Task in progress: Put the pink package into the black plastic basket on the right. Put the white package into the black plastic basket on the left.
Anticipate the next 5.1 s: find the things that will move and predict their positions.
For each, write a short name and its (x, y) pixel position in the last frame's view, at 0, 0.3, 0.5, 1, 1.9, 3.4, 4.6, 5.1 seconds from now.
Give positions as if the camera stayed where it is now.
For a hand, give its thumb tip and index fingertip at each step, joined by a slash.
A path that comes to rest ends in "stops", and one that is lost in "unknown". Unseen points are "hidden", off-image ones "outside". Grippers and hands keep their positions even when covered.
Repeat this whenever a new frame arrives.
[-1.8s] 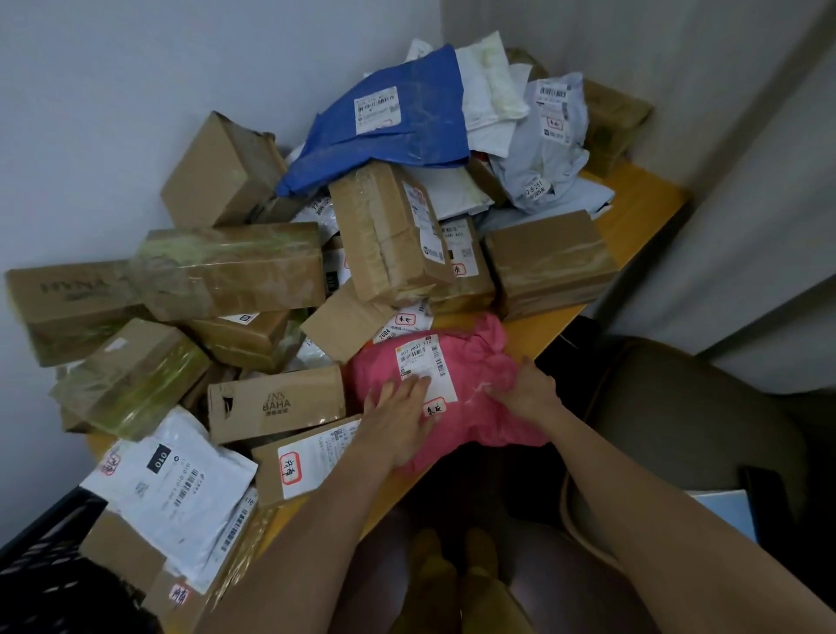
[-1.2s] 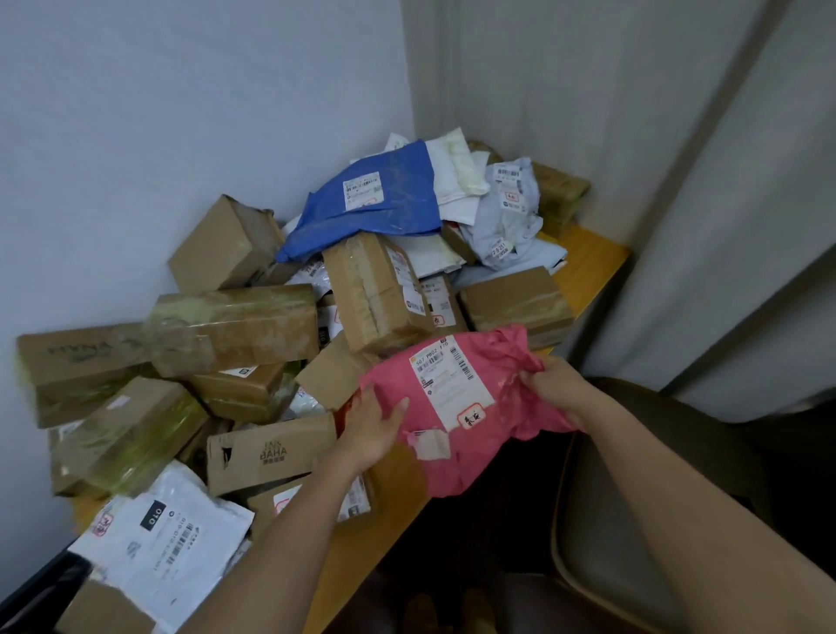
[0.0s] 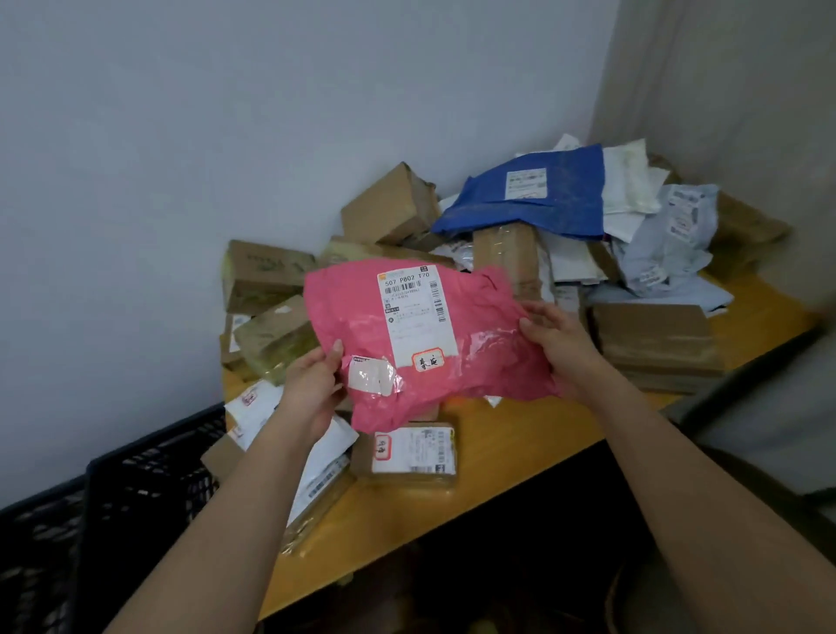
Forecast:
pink plastic mailer package: (425, 340) (303, 378) (211, 421) (18, 516) (157, 508) (192, 505) stops
white padded mailer package: (268, 418) (268, 418) (268, 418) (268, 418) (268, 418) (268, 418) (299, 428) (289, 455)
left hand: (343, 343)/(354, 346) (218, 407)/(223, 415) (129, 460)/(119, 466) outside (131, 524)/(143, 524) (117, 482)/(104, 446) (275, 490)/(274, 471) (247, 494)/(258, 482)
right hand: (517, 323)/(513, 309) (403, 354)/(397, 346) (306, 382)/(286, 378) (119, 459)/(88, 456) (194, 511)/(193, 500) (137, 477)/(145, 427) (336, 467)/(341, 428) (304, 470)/(309, 463)

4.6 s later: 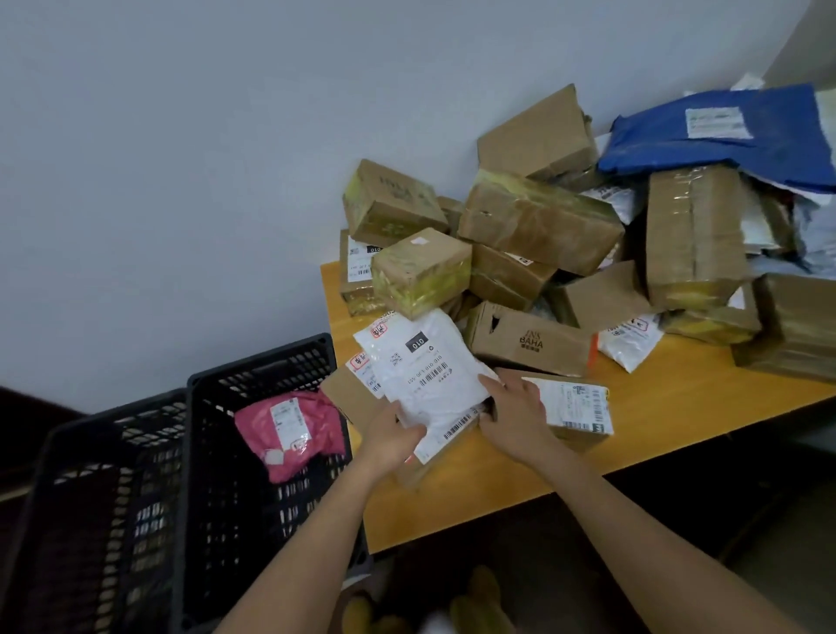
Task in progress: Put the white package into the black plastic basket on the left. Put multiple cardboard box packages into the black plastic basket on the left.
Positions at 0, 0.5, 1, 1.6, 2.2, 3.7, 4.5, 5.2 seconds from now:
white padded mailer package: (426, 369) (429, 389) (303, 472) (86, 589) (85, 536) (118, 518) (161, 484) (161, 484)
left hand: (419, 427)/(410, 407) (403, 426)/(408, 416) (247, 566)/(253, 530) outside outside (61, 567)/(80, 560) (116, 533)/(116, 501) (151, 455)/(157, 400)
right hand: (484, 412)/(482, 373) (471, 409)/(474, 403) (363, 529)/(356, 483) outside (39, 482)/(0, 502) (122, 540)/(138, 519) (162, 518)/(150, 479) (194, 457)/(181, 400)

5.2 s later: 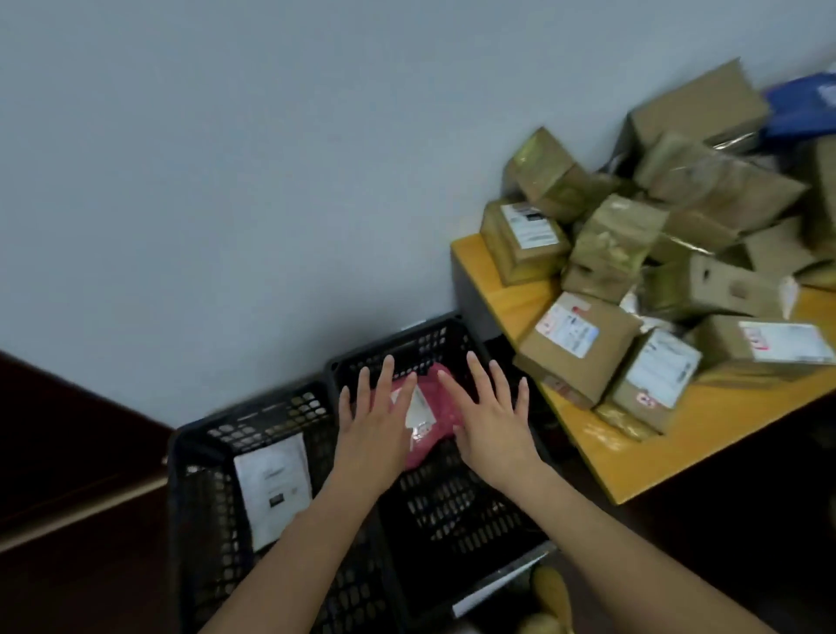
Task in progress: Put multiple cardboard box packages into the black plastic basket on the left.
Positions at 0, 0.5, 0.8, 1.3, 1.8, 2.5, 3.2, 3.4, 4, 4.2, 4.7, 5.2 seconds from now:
narrow cardboard box with long label: (653, 379) (653, 379) (655, 375) (681, 375) (725, 323) (599, 352) (337, 490) (277, 549) (270, 590) (265, 595) (267, 599) (269, 602)
left hand: (406, 425)/(409, 366) (659, 391)/(633, 369) (644, 402)/(619, 383) (675, 374)/(659, 381) (687, 370)/(686, 351) (582, 406)/(570, 376) (323, 515)/(318, 493) (266, 576)/(265, 553) (256, 616)/(267, 591) (253, 621)/(260, 598) (257, 587)/(240, 533) (412, 482)/(401, 421)
right hand: (461, 420)/(444, 362) (718, 410)/(707, 357) (689, 430)/(690, 398) (711, 387)/(703, 366) (778, 384)/(780, 333) (645, 386)/(636, 361) (348, 517)/(354, 466) (277, 568)/(296, 521) (304, 602)/(291, 573) (303, 611)/(289, 582) (315, 577)/(288, 524) (461, 485)/(454, 421)

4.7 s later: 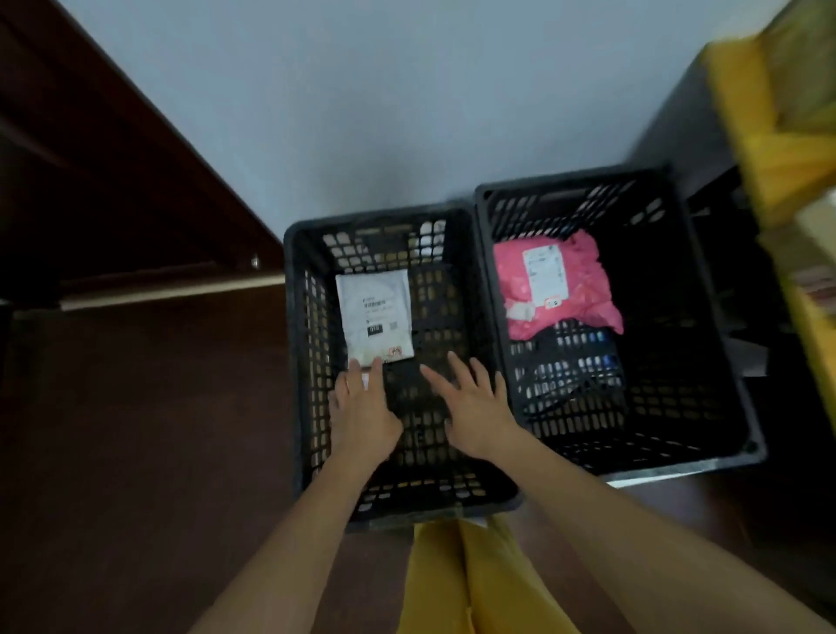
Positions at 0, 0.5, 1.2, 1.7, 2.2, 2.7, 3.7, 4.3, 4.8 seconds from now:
flat wide cardboard box: (810, 255) (810, 255) (810, 255) outside (815, 337) (830, 337) (718, 312) (403, 346) (422, 402)
left hand: (387, 409)/(372, 353) (635, 356)/(648, 275) outside outside outside outside (651, 332)/(669, 329) (370, 386)/(362, 369) (397, 429)/(405, 410)
right hand: (447, 418)/(424, 359) (710, 379)/(750, 293) outside outside outside outside outside (448, 391)/(468, 363) (458, 429)/(467, 403)

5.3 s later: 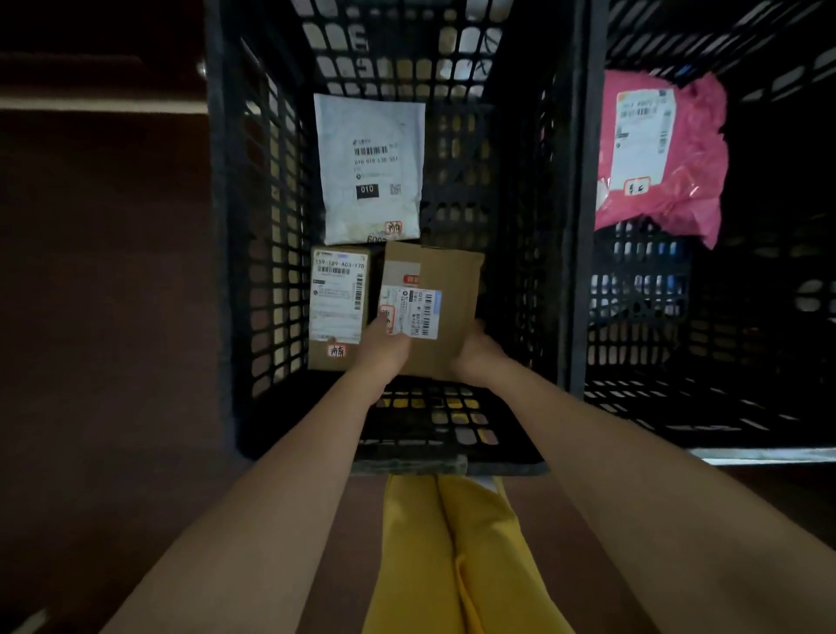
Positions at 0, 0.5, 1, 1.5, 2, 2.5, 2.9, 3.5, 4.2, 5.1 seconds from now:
left hand: (400, 330)/(401, 308) (383, 317)/(350, 217) outside outside outside outside outside outside outside outside
right hand: (437, 352)/(466, 323) (494, 371)/(494, 267) outside outside outside outside outside outside outside outside

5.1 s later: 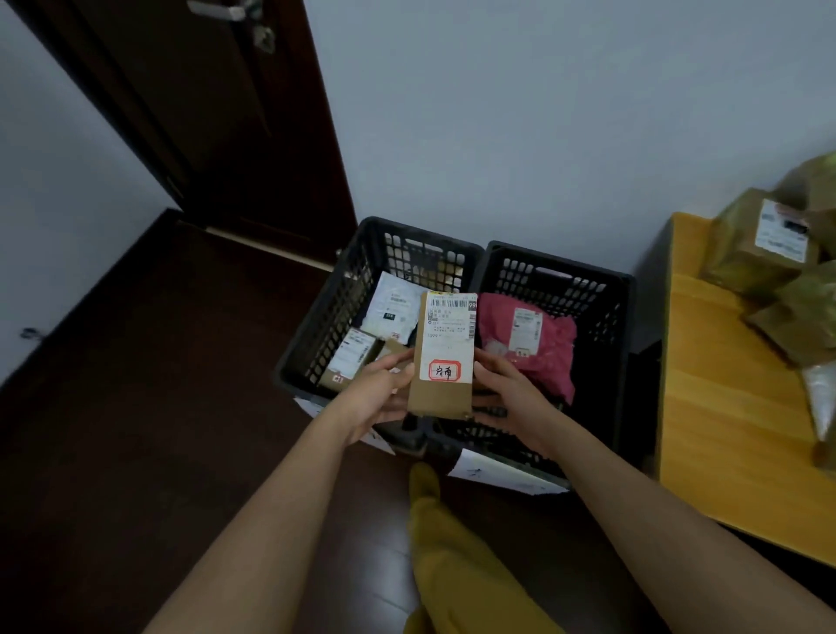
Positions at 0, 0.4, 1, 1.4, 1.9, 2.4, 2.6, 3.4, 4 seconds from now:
flat wide cardboard box: (392, 356) (392, 356) (392, 356) (392, 356) (392, 356) (392, 356) (392, 356) (383, 374) (381, 369)
small cardboard box with red-outlined sticker: (444, 354) (380, 262) (388, 284) (385, 332) (413, 325) (445, 307) stops
left hand: (412, 367)/(418, 350) (350, 273)/(357, 259) (363, 279)/(371, 277) (359, 328)/(367, 330) (389, 323)/(396, 326) (423, 300)/(433, 311) (421, 300)/(432, 310) (366, 351)/(375, 353) (383, 345)/(398, 336)
right hand: (470, 366)/(467, 351) (396, 262)/(397, 261) (385, 282)/(409, 279) (379, 332)/(405, 319) (411, 327)/(433, 315) (430, 330)/(444, 313) (430, 337)/(448, 316) (406, 369)/(414, 351) (427, 331)/(433, 318)

